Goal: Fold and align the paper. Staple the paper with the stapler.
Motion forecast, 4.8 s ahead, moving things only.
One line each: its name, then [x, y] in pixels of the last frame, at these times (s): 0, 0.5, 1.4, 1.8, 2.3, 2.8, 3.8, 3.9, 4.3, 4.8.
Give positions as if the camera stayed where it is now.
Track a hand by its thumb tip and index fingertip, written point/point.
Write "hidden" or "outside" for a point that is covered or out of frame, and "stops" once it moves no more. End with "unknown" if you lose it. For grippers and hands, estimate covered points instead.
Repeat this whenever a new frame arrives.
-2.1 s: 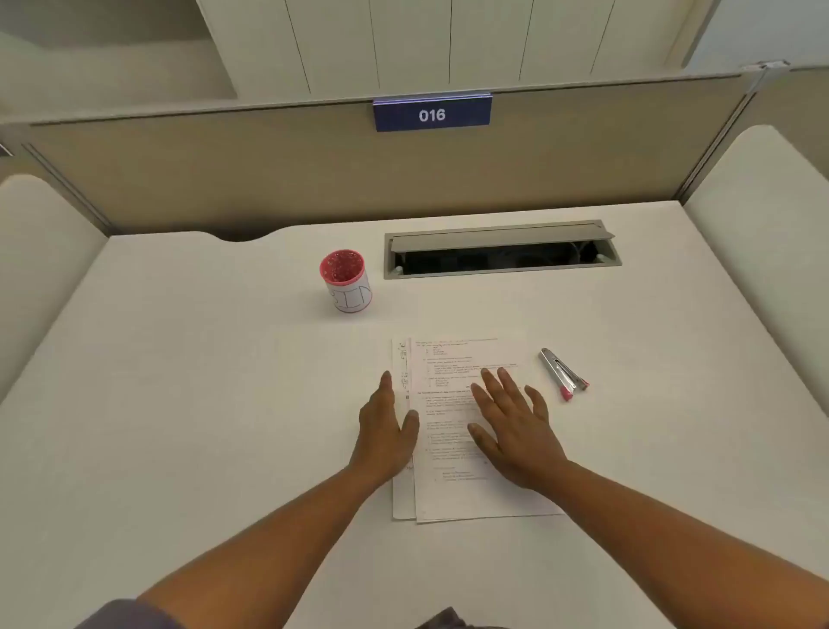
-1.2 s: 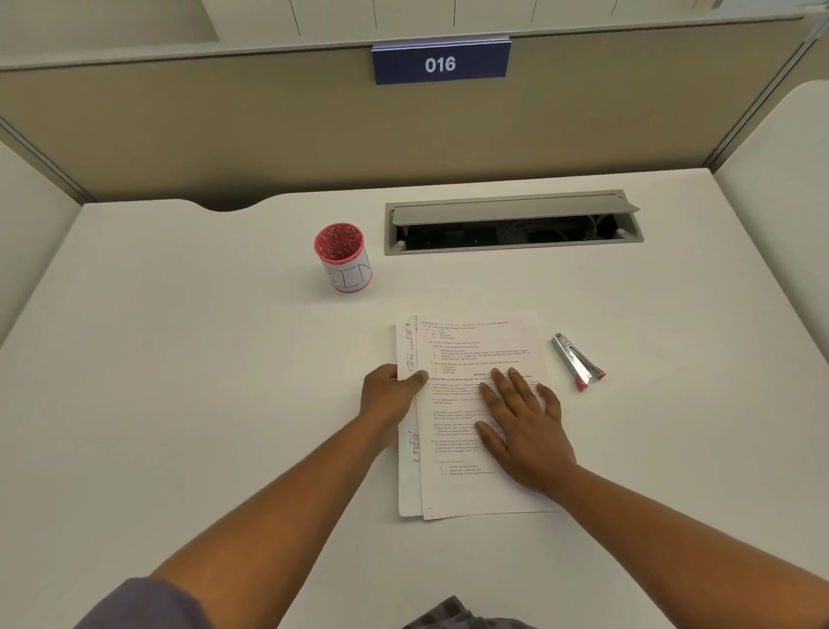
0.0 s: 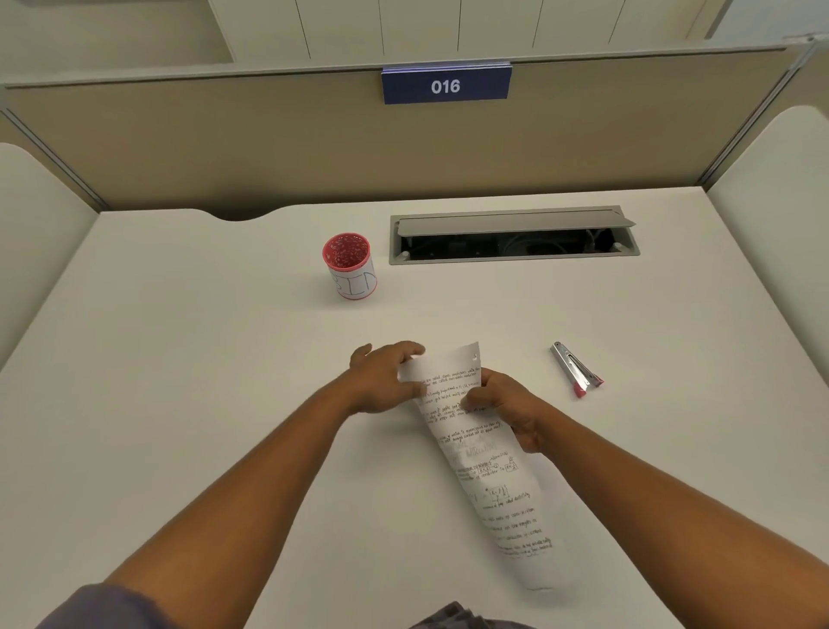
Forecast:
small silver stapler with pink tips: [576, 370] [576, 370] [569, 365] [529, 365] [469, 386] [462, 389] [461, 390] [461, 391] [459, 393] [461, 398]
left hand: [423, 387]/[424, 354] [421, 386]/[422, 389] [421, 389]/[424, 393] [424, 387]/[427, 392] [424, 386]/[425, 393] [422, 390]/[427, 381] [428, 397]/[424, 375] [429, 395]/[425, 375] [427, 397]/[423, 378] [425, 404]/[430, 385]
right hand: [464, 410]/[448, 390] [462, 396]/[453, 381] [560, 369]/[557, 350] [524, 371]/[518, 358] [455, 399]/[452, 381] [454, 400]/[446, 384] [453, 399]/[442, 385] [452, 399]/[443, 382] [448, 400]/[442, 387] [449, 401]/[442, 390]

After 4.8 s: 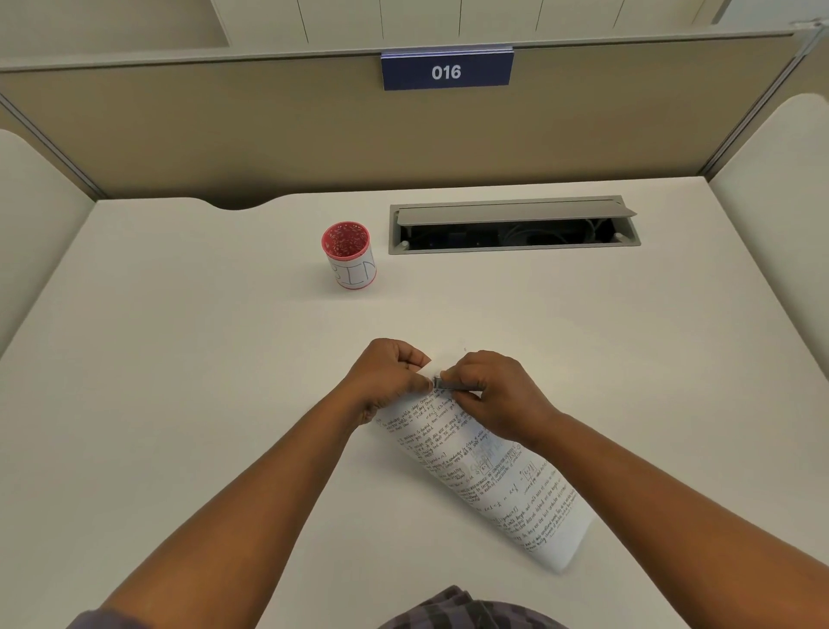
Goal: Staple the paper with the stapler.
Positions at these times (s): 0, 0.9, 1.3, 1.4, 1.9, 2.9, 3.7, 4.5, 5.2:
right hand: [449, 390]/[441, 378] [442, 395]/[443, 382] [445, 395]/[442, 386] [448, 397]/[443, 385] [442, 393]/[442, 386] [442, 399]/[440, 389] [446, 401]/[446, 392] [445, 396]/[441, 389] [442, 405]/[441, 397]

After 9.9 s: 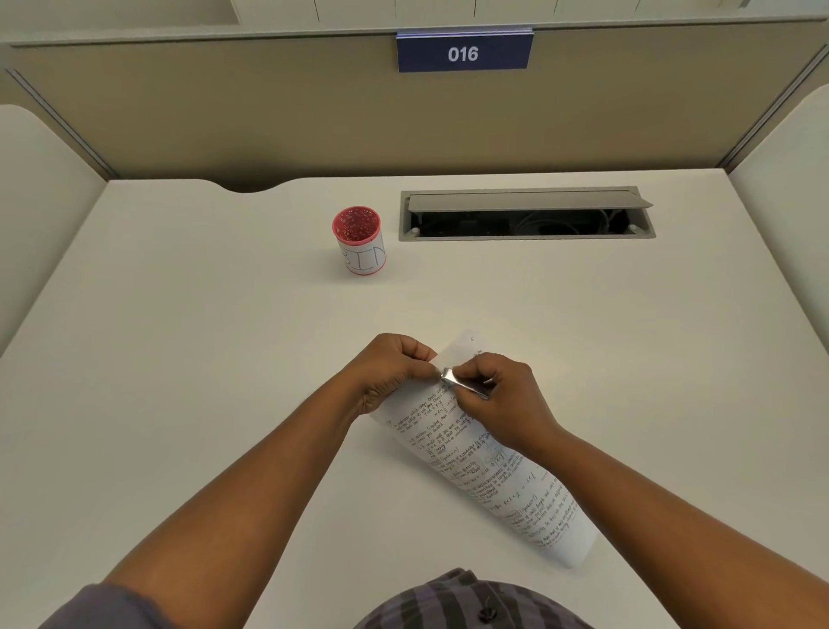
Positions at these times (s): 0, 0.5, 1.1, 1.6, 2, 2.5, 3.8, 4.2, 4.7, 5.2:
set of white printed paper sheets: [483, 450] [483, 447] [482, 445] [484, 445] [485, 446] [489, 448] [499, 457] [497, 452] [498, 448] [498, 445]
small silver stapler with pink tips: [468, 384] [470, 384] [471, 381] [473, 381] [475, 379] [477, 379] [477, 375] [480, 374] [535, 346] [555, 365]
right hand: [454, 388]/[453, 377] [459, 387]/[457, 379] [457, 386]/[457, 373] [459, 384]/[457, 373] [463, 385]/[459, 368] [464, 384]/[461, 368] [458, 374]/[460, 373] [467, 377]/[468, 369] [528, 340]/[524, 333] [553, 373]/[544, 353]

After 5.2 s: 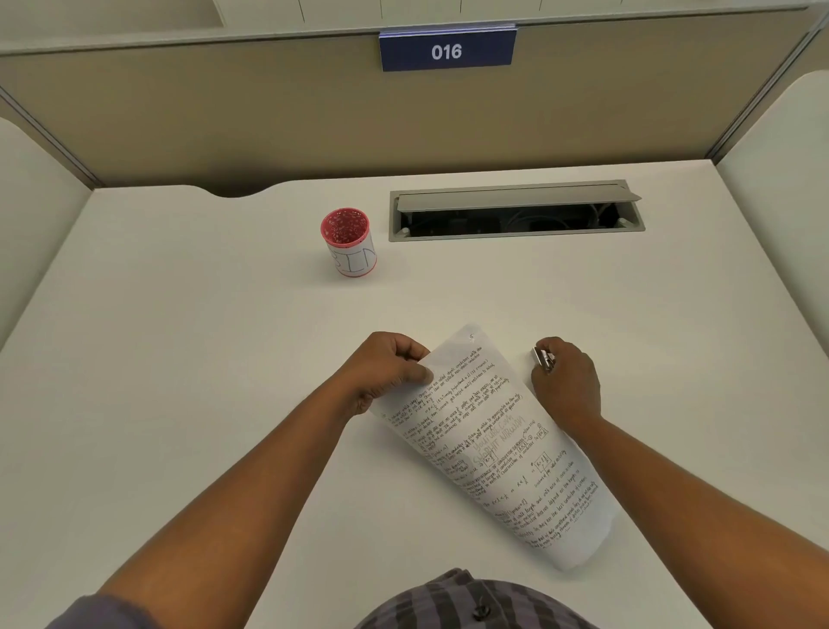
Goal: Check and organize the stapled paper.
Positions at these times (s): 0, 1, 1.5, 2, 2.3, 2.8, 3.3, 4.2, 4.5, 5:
set of white printed paper sheets: [492, 444] [493, 454] [483, 447] [473, 447] [472, 444] [478, 443] stops
small silver stapler with pink tips: [548, 362] [554, 374] [554, 374] [554, 374] [554, 374] [554, 374] [554, 374] [548, 362] [543, 363] [473, 371]
left hand: [429, 382]/[432, 370] [436, 355]/[438, 350] [421, 347]/[431, 338] [424, 361]/[432, 344] [424, 370]/[433, 349] [427, 378]/[443, 357] [425, 376]/[441, 357] [419, 377]/[428, 356] stops
right hand: [547, 370]/[537, 350] [457, 352]/[453, 375] [423, 409]/[430, 349] [444, 359]/[439, 353] [441, 368]/[435, 368] [438, 375]/[440, 375] [439, 376]/[443, 376] [536, 370]/[548, 344] [550, 372]/[544, 372] [471, 370]/[466, 348]

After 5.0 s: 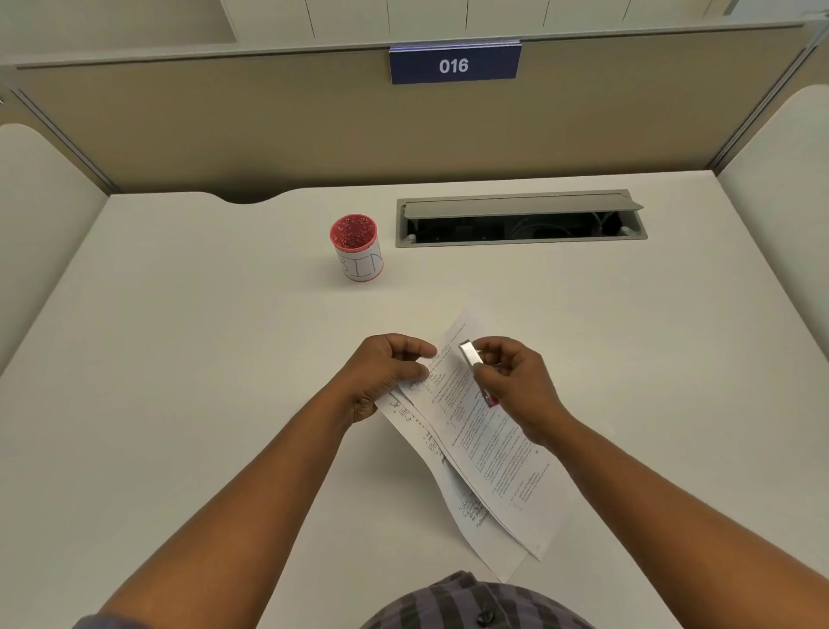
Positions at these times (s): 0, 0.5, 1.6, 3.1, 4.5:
set of white printed paper sheets: [487, 438] [493, 431] [496, 416] [498, 411] [497, 425]
small silver stapler with pink tips: [478, 371] [457, 392] [453, 389] [459, 387] [459, 382]
right hand: [476, 372]/[471, 351] [446, 394]/[446, 373] [447, 387]/[446, 374] [449, 394]/[450, 376] [452, 387]/[449, 372]

